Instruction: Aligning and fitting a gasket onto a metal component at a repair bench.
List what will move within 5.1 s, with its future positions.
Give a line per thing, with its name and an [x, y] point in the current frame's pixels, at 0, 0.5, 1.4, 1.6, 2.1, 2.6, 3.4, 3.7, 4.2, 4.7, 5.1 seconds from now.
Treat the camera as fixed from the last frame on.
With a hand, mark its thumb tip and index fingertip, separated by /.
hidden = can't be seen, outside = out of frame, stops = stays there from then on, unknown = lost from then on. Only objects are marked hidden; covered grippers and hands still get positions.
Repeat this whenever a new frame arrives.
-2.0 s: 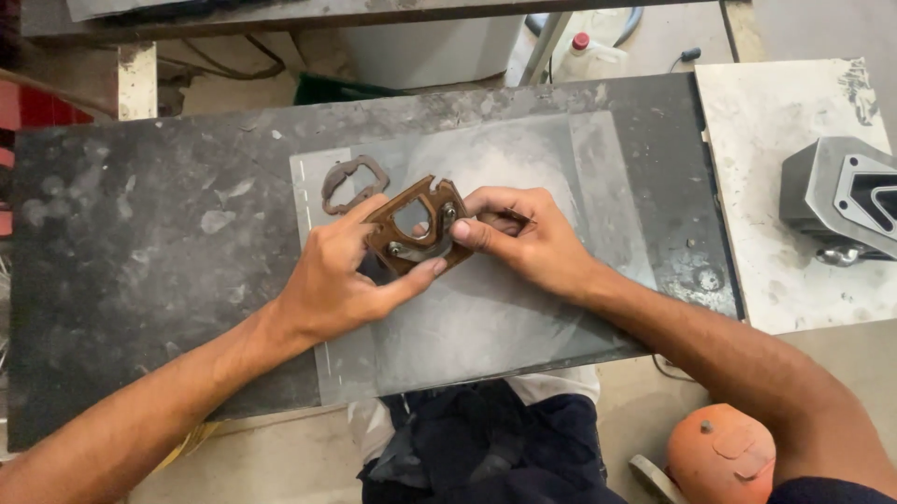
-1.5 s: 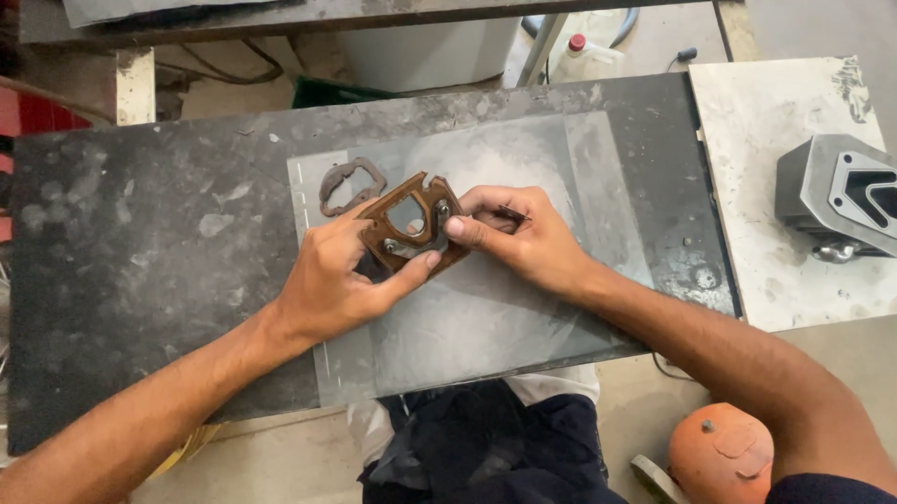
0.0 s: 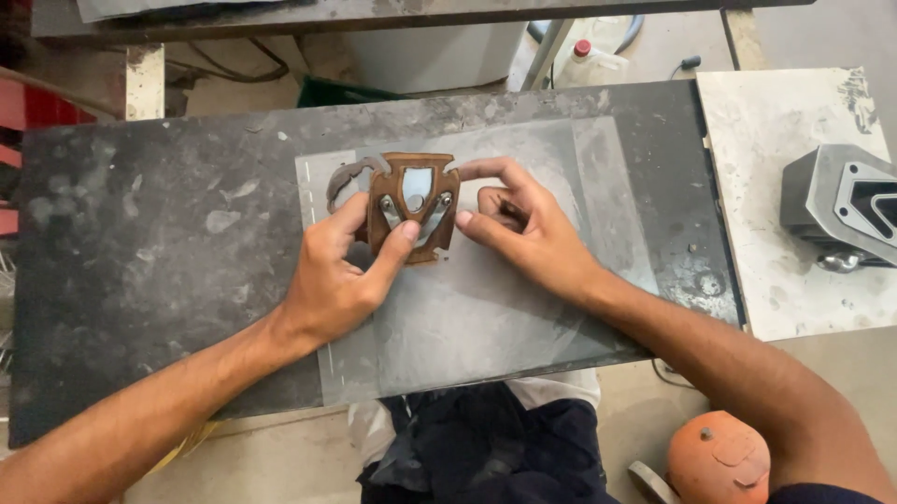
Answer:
metal valve plate with brown gasket: [413, 207] [413, 215] [421, 235] [423, 239] [423, 243] [423, 239] [423, 239] [425, 241] [427, 246] stops
thin dark metal blade with holes: [509, 211] [485, 198] [466, 197] [466, 197] [464, 204] [474, 185] [470, 191] [455, 208] [452, 214] [448, 222] [445, 227]
left hand: [408, 223]/[393, 242] [405, 218]/[383, 244] [414, 240]/[392, 260] [418, 241]/[394, 264] [418, 247]/[389, 269] [417, 241]/[386, 264] [417, 239]/[388, 262] [421, 244]/[391, 267] [425, 246]/[394, 268] stops
right hand: [458, 220]/[454, 172] [471, 199]/[473, 190] [467, 205]/[478, 183] [468, 203]/[477, 184] [466, 207]/[477, 199] [475, 196]/[488, 184] [470, 198]/[474, 182] [462, 204]/[461, 189] [457, 210]/[455, 199] [450, 218]/[446, 210] [447, 222]/[445, 212]

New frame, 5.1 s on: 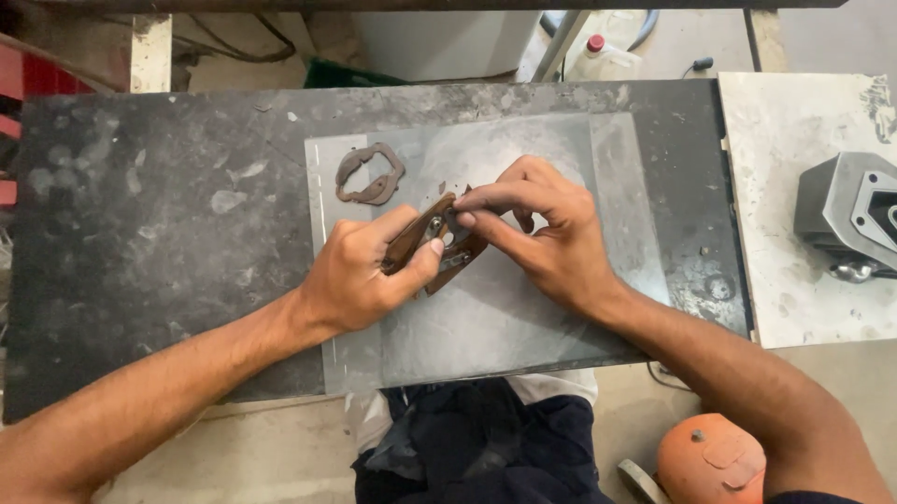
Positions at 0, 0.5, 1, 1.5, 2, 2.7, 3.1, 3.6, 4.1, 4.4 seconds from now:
metal valve plate with brown gasket: [440, 241] [435, 235] [434, 236] [432, 246] [439, 244] [430, 202] [425, 195] [430, 194] [431, 211] [434, 213]
thin dark metal blade with holes: [461, 217] [453, 222] [470, 215] [488, 207] [508, 199] [504, 167] [531, 157] [506, 187] [479, 201] [474, 218]
left hand: [438, 238]/[410, 260] [429, 233]/[403, 256] [422, 224]/[410, 257] [426, 224]/[411, 260] [420, 224]/[409, 261] [428, 212]/[407, 224] [420, 205]/[399, 223] [424, 210]/[403, 215] [434, 220]/[418, 219] [436, 227]/[425, 218]
right hand: [463, 212]/[462, 202] [457, 223]/[459, 210] [452, 227]/[451, 218] [452, 234]/[450, 240] [493, 197]/[507, 166] [505, 167]/[510, 157] [533, 163]/[539, 149] [503, 193]/[504, 184] [478, 213]/[493, 191] [468, 221]/[483, 208]

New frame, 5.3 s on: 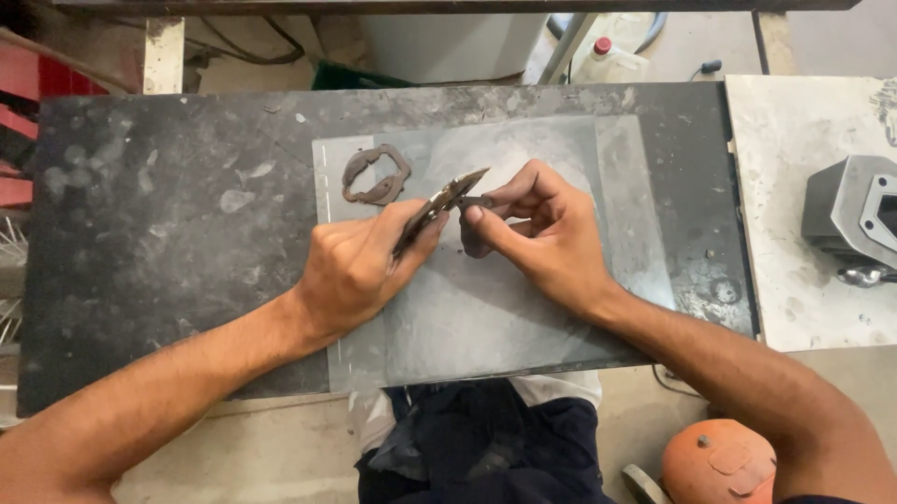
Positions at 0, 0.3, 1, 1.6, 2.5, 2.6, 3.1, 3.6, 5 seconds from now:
metal valve plate with brown gasket: [439, 209] [441, 213] [441, 206] [426, 186] stops
thin dark metal blade with holes: [475, 227] [474, 233] [463, 232] [504, 180] [506, 167] [513, 172] [480, 198] hidden [504, 168]
left hand: [438, 221]/[425, 217] [444, 224]/[434, 217] [443, 228]/[428, 227] [405, 187]/[421, 201] [401, 186]/[425, 198] [404, 184]/[427, 199] [396, 189]/[403, 219] [402, 200]/[409, 224] [392, 187]/[421, 216]
right hand: [469, 217]/[486, 203] [469, 220]/[485, 210] [466, 222]/[480, 210] [520, 171]/[521, 138] [518, 156]/[527, 124] [518, 160]/[521, 142] [489, 191]/[481, 191] [483, 190]/[473, 201] [520, 162]/[525, 156]

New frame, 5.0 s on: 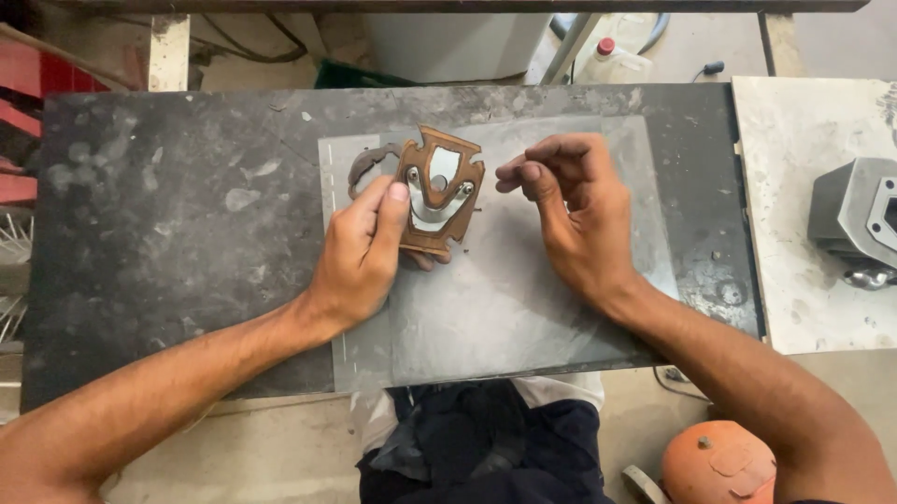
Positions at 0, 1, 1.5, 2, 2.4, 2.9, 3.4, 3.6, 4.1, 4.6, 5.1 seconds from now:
metal valve plate with brown gasket: [439, 193] [446, 195] [442, 200] [441, 201] [441, 200] [443, 203] [458, 212] [456, 209] [446, 208] [456, 210] [481, 236]
left hand: [402, 188]/[430, 217] [407, 194]/[441, 200] [418, 199]/[434, 201] [413, 198]/[434, 208] [412, 203]/[439, 203] [417, 199]/[432, 211] [434, 228]/[437, 222] [432, 220]/[440, 214] [402, 196]/[414, 144] [446, 277]/[414, 147] [436, 255]/[418, 191]
right hand: [531, 164]/[536, 158] [487, 190]/[483, 169] [487, 207]/[494, 190] [487, 211]/[494, 191] [488, 205]/[492, 186] [491, 212]/[497, 196] [475, 224]/[488, 210] [469, 223]/[487, 212] [468, 212]/[474, 213] [489, 210]/[478, 222] [501, 208]/[489, 238]

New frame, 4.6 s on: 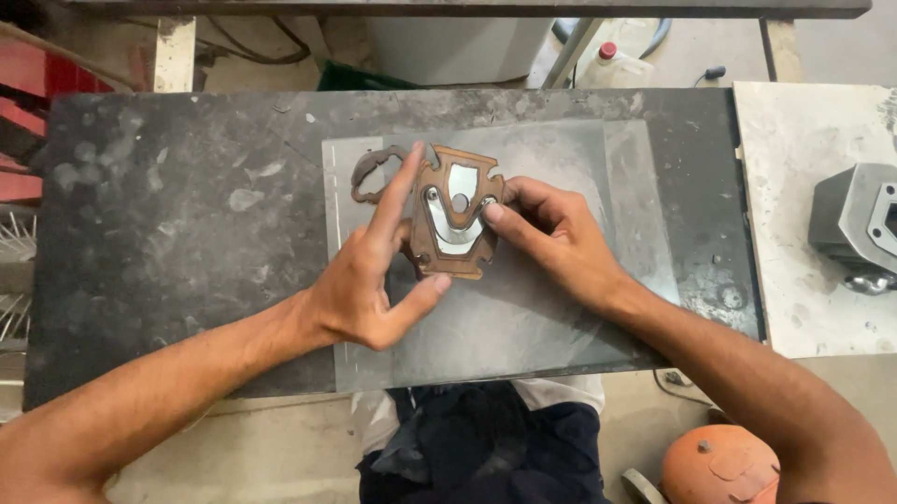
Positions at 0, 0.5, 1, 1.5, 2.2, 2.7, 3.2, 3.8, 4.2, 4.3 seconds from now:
metal valve plate with brown gasket: [457, 211] [482, 237] [491, 267] [492, 269] [498, 262] [506, 230] [493, 228] [479, 258] [468, 272] [469, 269]
left hand: [446, 278]/[415, 149] [436, 256]/[419, 192] [454, 280]/[440, 260] [462, 282]/[446, 265] [464, 290]/[452, 270] [456, 262]/[454, 241] [462, 259]/[455, 241] [469, 261]/[412, 265] [453, 272]/[471, 246] [443, 270]/[467, 247]
right hand: [489, 212]/[479, 224] [501, 210]/[489, 240] [486, 232]/[455, 256] [482, 236]/[454, 263] [491, 222]/[462, 254] [529, 196]/[515, 213] [526, 219]/[527, 227] [510, 269]/[498, 244] [507, 271]/[490, 248] [512, 271]/[492, 255]

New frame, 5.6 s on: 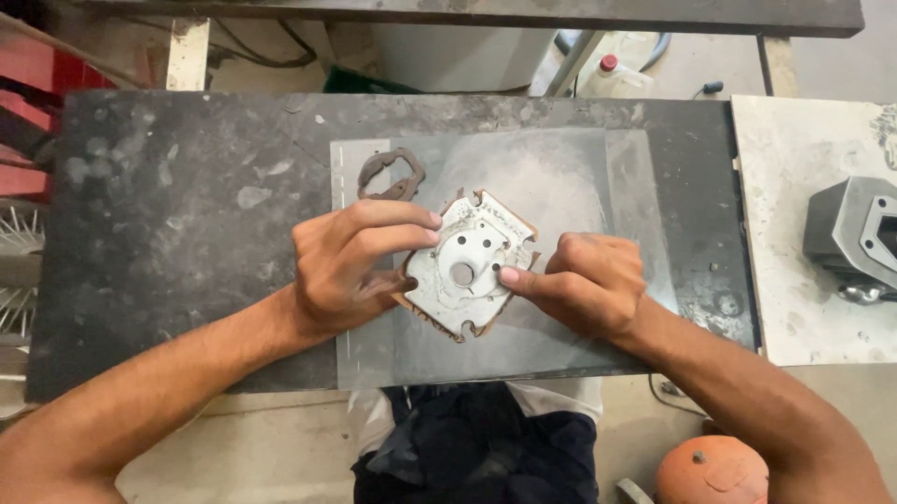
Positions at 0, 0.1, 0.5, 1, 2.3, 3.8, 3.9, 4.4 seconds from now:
metal valve plate with brown gasket: [469, 265] [470, 266] [469, 269] [466, 259] [484, 248] [429, 249] [429, 244] [390, 193]
thin dark metal blade with holes: hidden hidden hidden hidden hidden [518, 193] [521, 191] [545, 170]
left hand: [435, 261]/[438, 232] [438, 266]/[438, 243] [427, 259]/[439, 256] [420, 261]/[437, 251] [423, 279]/[480, 194] [433, 212]/[453, 190] [430, 213]/[448, 191] [396, 159]/[410, 141]
right hand: [522, 275]/[508, 273] [522, 276]/[509, 275] [533, 295]/[511, 293] [528, 272]/[507, 274] [542, 243]/[530, 246] [501, 196]/[523, 161] [505, 194]/[524, 178] [540, 162]/[538, 154]

